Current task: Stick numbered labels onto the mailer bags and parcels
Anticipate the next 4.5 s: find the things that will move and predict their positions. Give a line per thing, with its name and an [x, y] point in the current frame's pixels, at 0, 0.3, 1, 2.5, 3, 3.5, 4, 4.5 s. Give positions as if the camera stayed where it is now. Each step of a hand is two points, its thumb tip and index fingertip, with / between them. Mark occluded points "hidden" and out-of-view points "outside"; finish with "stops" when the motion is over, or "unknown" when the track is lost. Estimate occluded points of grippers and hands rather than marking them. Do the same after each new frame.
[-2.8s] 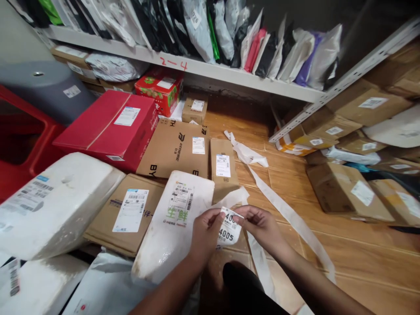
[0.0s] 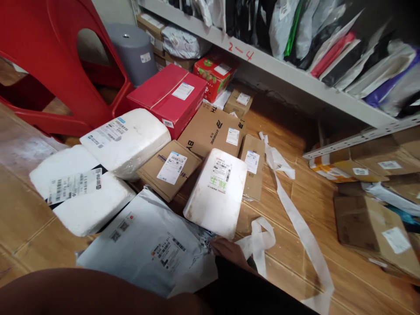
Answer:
white label backing strip: hidden [212, 260] [200, 265] [211, 273] [209, 275] [198, 268] [135, 245] [121, 229]
number label 4005: hidden hidden hidden hidden hidden hidden [144, 217] [129, 207]
number label 4006: hidden hidden hidden hidden hidden hidden [135, 240] [121, 226]
number label 4007: hidden hidden hidden hidden hidden hidden [129, 264] [114, 245]

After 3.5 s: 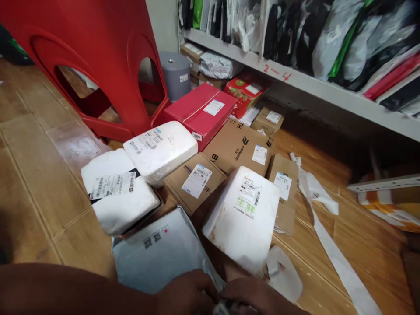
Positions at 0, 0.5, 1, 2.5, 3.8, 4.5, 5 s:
white label backing strip: [224, 307] [164, 260] [150, 237] [147, 244] [144, 214] [138, 229] [133, 234]
number label 4005: hidden [174, 230] [159, 215] hidden hidden hidden hidden
number label 4006: hidden [164, 254] [150, 234] [149, 235] [160, 151] [130, 164] hidden
number label 4007: hidden [157, 281] [141, 253] [144, 254] hidden hidden hidden
left hand: [216, 312]/outside [169, 230]/[157, 246] [151, 207]/[152, 223] [149, 229]/[153, 237] [147, 205]/[151, 191] [144, 212]/[144, 194] [138, 214]/[141, 196]
right hand: [230, 308]/[213, 303] [173, 236]/[176, 229] [158, 212]/[163, 213] [171, 189]/[170, 186] [155, 152]/[167, 155] [129, 161]/[133, 164] [127, 169]/[130, 172]

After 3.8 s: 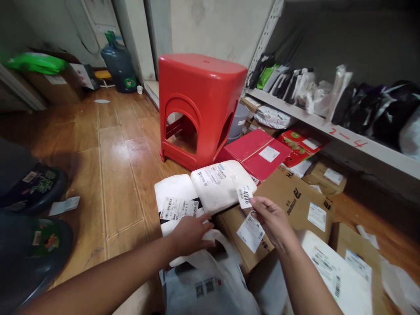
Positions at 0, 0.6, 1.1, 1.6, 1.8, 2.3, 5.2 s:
white label backing strip: [209, 254] [198, 268] [193, 272] [192, 267] [195, 280] [203, 259] [237, 258]
number label 4006: [245, 196] [207, 196] hidden hidden hidden hidden hidden
number label 4008: hidden hidden hidden hidden hidden [200, 270] [217, 214]
left hand: [215, 245]/[213, 227] [206, 249]/[204, 227] [201, 250]/[201, 228] [198, 251]/[201, 231] [200, 257]/[201, 245] [215, 246]/[210, 251] [222, 218]/[211, 216]
right hand: [247, 199]/[247, 200] [207, 193]/[209, 197] [198, 197]/[197, 200] unknown

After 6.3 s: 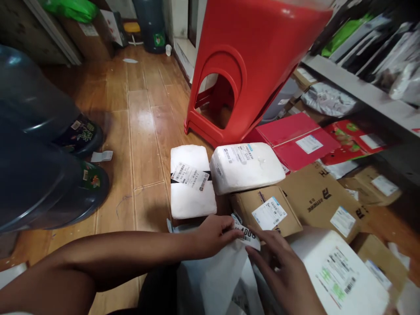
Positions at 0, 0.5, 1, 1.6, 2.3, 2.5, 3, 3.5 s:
white label backing strip: [230, 262] [208, 266] [213, 271] [185, 293] [191, 302] stops
number label 4008: [247, 234] [219, 243] [219, 233] [219, 228] [205, 224] [204, 225] [205, 218] hidden
left hand: [243, 232]/[226, 236] [215, 242]/[211, 247] [217, 229]/[217, 230] [204, 270]/[189, 272] [211, 284]/[192, 282] [211, 285]/[193, 282] [213, 285]/[195, 283] [209, 282]/[192, 282]
right hand: [248, 250]/[247, 229] [214, 246]/[216, 246] [221, 231]/[219, 228] [222, 227]/[220, 228] [210, 222]/[208, 224] [208, 221]/[207, 223] [204, 213]/[211, 215] [192, 227]/[194, 221]

